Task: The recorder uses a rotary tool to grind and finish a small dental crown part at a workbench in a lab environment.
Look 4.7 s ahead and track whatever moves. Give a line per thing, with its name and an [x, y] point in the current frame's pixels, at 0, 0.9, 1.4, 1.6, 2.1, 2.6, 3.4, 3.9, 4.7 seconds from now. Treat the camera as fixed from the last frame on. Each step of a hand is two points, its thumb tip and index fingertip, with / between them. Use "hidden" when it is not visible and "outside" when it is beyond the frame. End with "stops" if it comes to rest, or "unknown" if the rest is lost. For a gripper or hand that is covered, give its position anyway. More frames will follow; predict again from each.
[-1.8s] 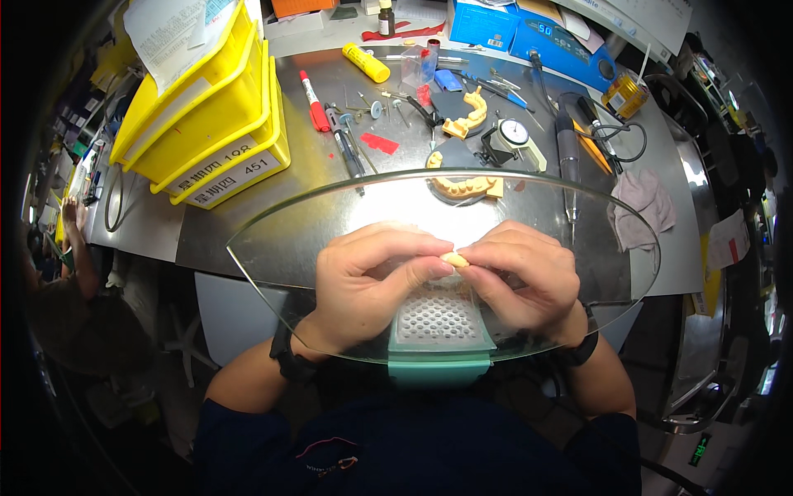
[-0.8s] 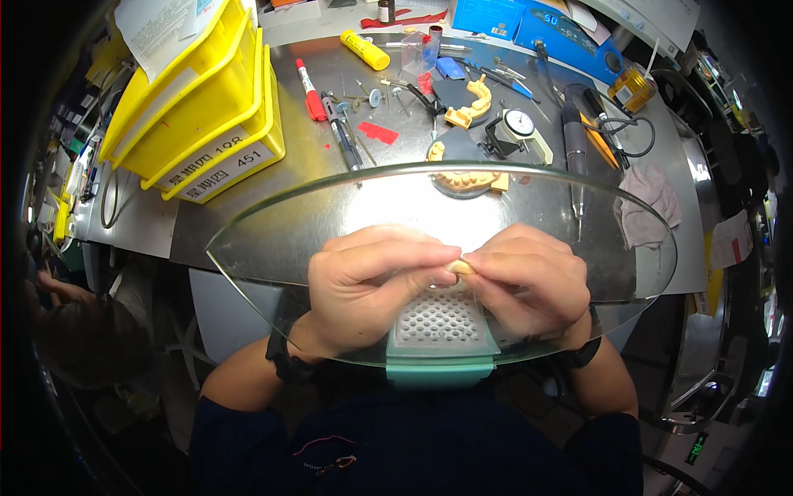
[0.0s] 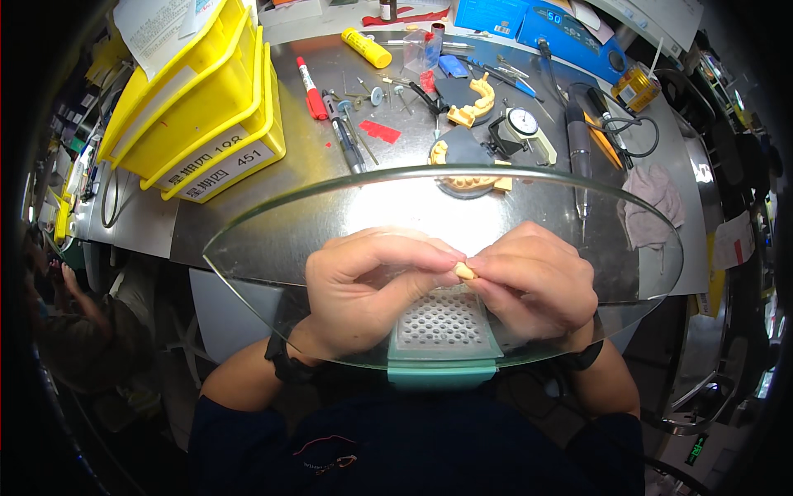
small yellow dental die with crown: [465, 270] [463, 268] hidden hidden hidden hidden [413, 244] stops
gray rotary handpiece: [579, 144] [579, 144] hidden hidden hidden hidden [630, 23] [569, 37] [633, 126]
thin metal bur: [584, 234] [584, 234] hidden hidden hidden hidden hidden hidden [343, 109]
left hand: [442, 274]/[442, 263] [439, 268]/[450, 255] [473, 262]/[479, 243] [469, 253]/[472, 229] [437, 225]/[433, 220] [430, 216]/[424, 196] [551, 109]/[529, 132] [480, 84]/[473, 72] [318, 124]/[313, 181]
right hand: [469, 276]/[474, 261] [467, 269]/[472, 260] [493, 256]/[492, 247] [495, 243]/[496, 241] [593, 146]/[602, 160] [582, 151]/[594, 175] outside/[626, 7] outside/[636, 10] [635, 86]/[628, 102]

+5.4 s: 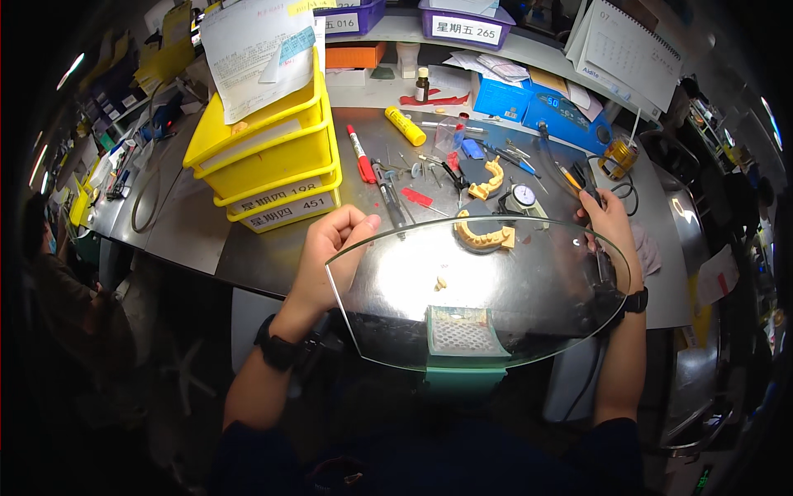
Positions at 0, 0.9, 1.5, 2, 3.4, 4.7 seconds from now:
gray rotary handpiece: [591, 223] [585, 210] [600, 213] [558, 140] [530, 161] [591, 236]
thin metal bur: hidden hidden [435, 131] [497, 156] hidden hidden
left hand: [376, 221]/[365, 245] [423, 152]/[426, 151] [423, 134]/[422, 126] [486, 159]/[497, 157] [497, 203]/[486, 176] [286, 305]/[280, 345]
right hand: [584, 194]/[583, 198] [574, 201]/[580, 194] [599, 158]/[595, 162] [621, 99]/[609, 113] [588, 108]/[574, 126] [581, 226]/[586, 232]

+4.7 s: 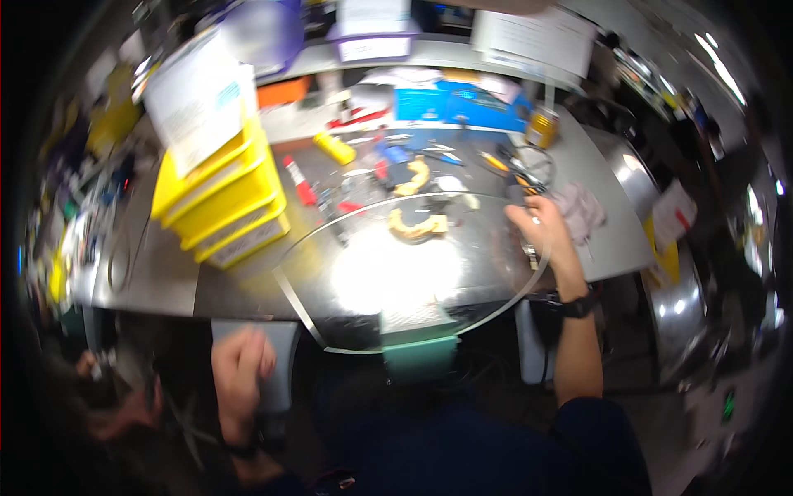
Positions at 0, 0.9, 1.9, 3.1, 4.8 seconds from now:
left hand: [255, 334]/[259, 370] [463, 390]/[441, 395] [502, 409]/[498, 396] outside/[597, 484] outside
right hand: [510, 207]/[518, 212] [503, 377]/[516, 368] [528, 490]/[524, 495] outside [607, 445]/[600, 454]

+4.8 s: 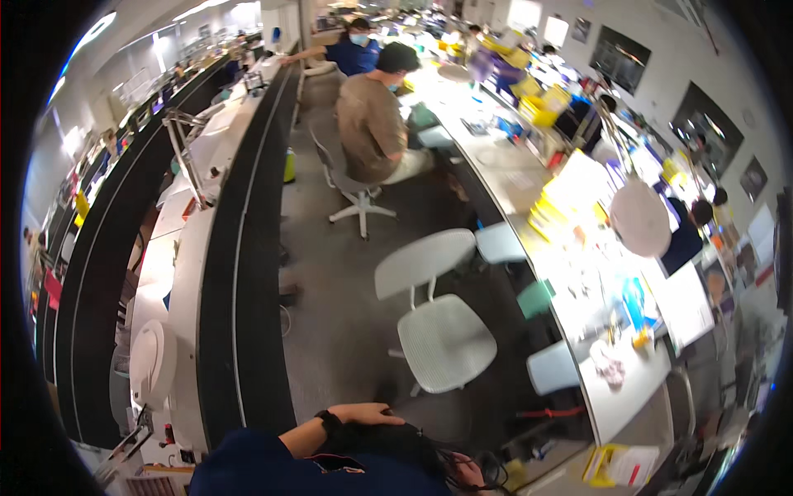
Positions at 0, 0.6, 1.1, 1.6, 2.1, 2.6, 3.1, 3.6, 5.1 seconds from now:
left hand: [404, 423]/[392, 415] [309, 349]/[294, 340] [354, 175]/[329, 157] [349, 163]/[353, 168] [350, 139]/[354, 137] [353, 135]/[357, 130] [330, 133]/[326, 138] [286, 126]/[285, 128] [318, 133]/[318, 137]
right hand: [467, 461]/[458, 459] [454, 328]/[457, 337] [315, 139]/[318, 143] [323, 192]/[324, 194] [364, 119]/[362, 121] [368, 119]/[366, 121] [330, 158]/[330, 160] [294, 132]/[292, 135] [288, 117]/[295, 123]

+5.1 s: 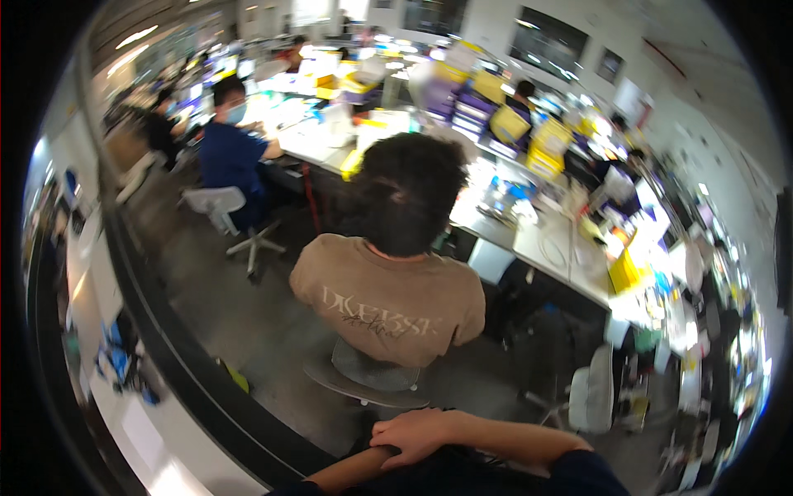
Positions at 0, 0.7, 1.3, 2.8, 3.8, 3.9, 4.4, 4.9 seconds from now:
black strap-on camera with cable: hidden [475, 426] hidden [528, 421] [567, 379] [574, 363] [590, 302] [598, 244]
left hand: [456, 428]/[441, 425] [476, 437]/[462, 432] [501, 442]/[490, 439] [534, 428]/[519, 426] [575, 379]/[566, 378] [583, 359]/[573, 362] [592, 310]/[591, 309] [606, 239]/[604, 244]
right hand: [388, 466]/[379, 447] [426, 473]/[416, 451] [497, 478]/[489, 467] [513, 447]/[517, 438] [576, 382]/[571, 391] [583, 353]/[579, 362] [600, 291]/[598, 302] [605, 256]/[595, 254]

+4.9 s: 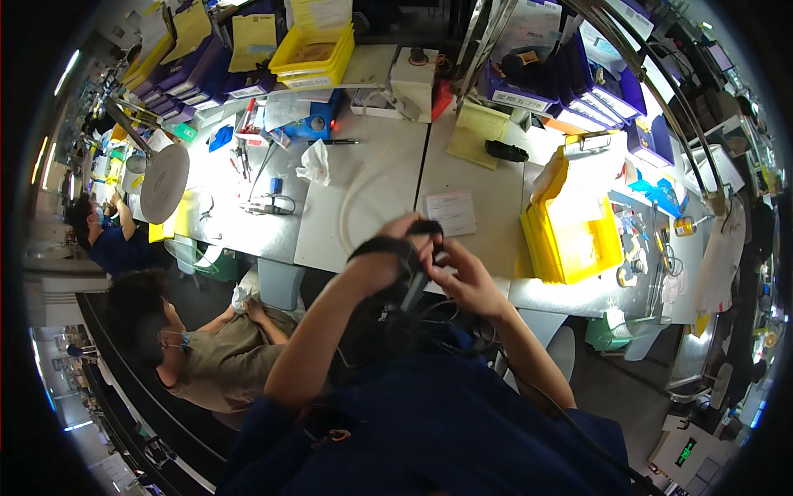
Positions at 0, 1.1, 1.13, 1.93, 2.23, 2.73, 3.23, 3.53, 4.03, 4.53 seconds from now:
black strap-on camera with cable: [428, 233] [466, 156] stops
black fabric bundle: [506, 151] [506, 151] [506, 151] [506, 151] [506, 151] [506, 151] [506, 151] [506, 151] [501, 148] [456, 217]
left hand: [432, 232]/[434, 238] [432, 158]/[437, 153] [435, 158]/[440, 152] [329, 309]/[330, 302] [337, 376]/[341, 373] [389, 399]/[394, 400] [359, 358]/[350, 358] [346, 346]/[337, 346] [348, 342]/[339, 345] [387, 243]/[385, 239]
right hand: [431, 277]/[429, 250] [461, 186]/[458, 193] [453, 188]/[443, 204] [490, 216]/[493, 217] [492, 312]/[496, 324] [459, 282]/[460, 289] [514, 333]/[510, 335] [527, 250]/[526, 244] [495, 160]/[501, 150] [460, 237]/[455, 225]

